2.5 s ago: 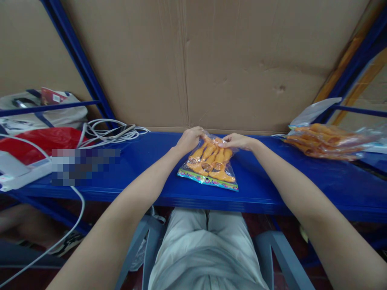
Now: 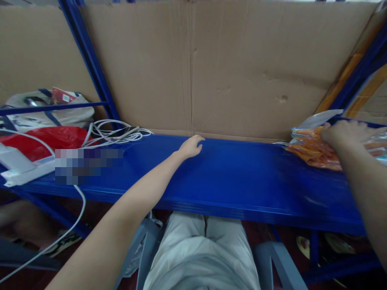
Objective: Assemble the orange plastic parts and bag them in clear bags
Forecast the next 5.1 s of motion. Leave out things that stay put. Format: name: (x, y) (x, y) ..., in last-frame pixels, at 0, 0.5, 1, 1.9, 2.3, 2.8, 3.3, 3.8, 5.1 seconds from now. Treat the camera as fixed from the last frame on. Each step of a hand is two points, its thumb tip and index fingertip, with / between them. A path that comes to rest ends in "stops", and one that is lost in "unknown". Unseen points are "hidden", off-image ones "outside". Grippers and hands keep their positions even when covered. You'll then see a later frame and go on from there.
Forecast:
clear plastic bag with colorful header: (320, 135) (331, 136) (331, 136) (331, 136) (331, 136) (331, 136) (331, 136) (331, 136) hidden
bunch of orange plastic parts: (318, 135) (329, 135) (329, 135) (329, 135) (329, 135) (329, 135) (329, 135) (329, 135) hidden
left hand: (200, 145)/(205, 140) (183, 139)/(178, 130) (143, 142)/(130, 135) (194, 145)/(191, 140) (195, 149)/(194, 145) stops
right hand: (325, 120)/(334, 122) (252, 146)/(251, 142) (251, 150)/(248, 147) (249, 152)/(245, 152) (249, 153)/(245, 151) (249, 153)/(245, 151) (265, 140)/(262, 141) (319, 137)/(301, 133) unknown

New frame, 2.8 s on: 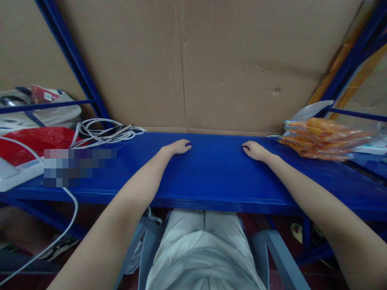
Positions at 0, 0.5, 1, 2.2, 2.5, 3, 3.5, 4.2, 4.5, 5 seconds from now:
clear plastic bag with colorful header: (322, 127) (322, 127) (322, 127) hidden (286, 128) (218, 150) (219, 142) (222, 126) (227, 129) (228, 128)
bunch of orange plastic parts: (320, 126) (320, 126) (320, 126) hidden (282, 128) (219, 149) (219, 142) (222, 129) (225, 132) (226, 130)
left hand: (190, 146)/(190, 142) (190, 146)/(190, 142) (190, 146)/(189, 142) (191, 146)/(190, 142) (191, 146)/(190, 142) (191, 147)/(192, 140) (201, 147)/(204, 144) (211, 125)/(209, 123) (213, 126)/(213, 129) (219, 123)/(221, 122)
right hand: (244, 147)/(240, 146) (259, 134)/(256, 135) (311, 128)/(294, 126) unknown

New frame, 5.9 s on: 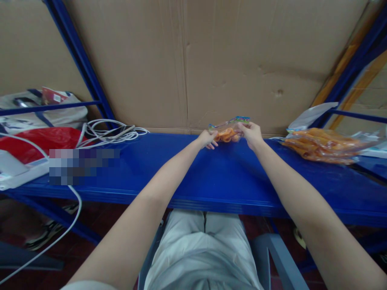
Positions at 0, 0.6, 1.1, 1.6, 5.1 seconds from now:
clear plastic bag with colorful header: (229, 130) (231, 127) (231, 118) (233, 112) (154, 128)
bunch of orange plastic parts: (227, 135) (230, 133) (229, 136) (231, 143) (231, 143)
left hand: (217, 132)/(217, 132) (220, 125)/(221, 126) (218, 112)/(216, 114) (216, 103)/(212, 107) (165, 141)/(165, 136)
right hand: (236, 124)/(238, 124) (240, 117)/(241, 120) (243, 102)/(245, 110) (246, 93)/(249, 99) (212, 154)/(207, 153)

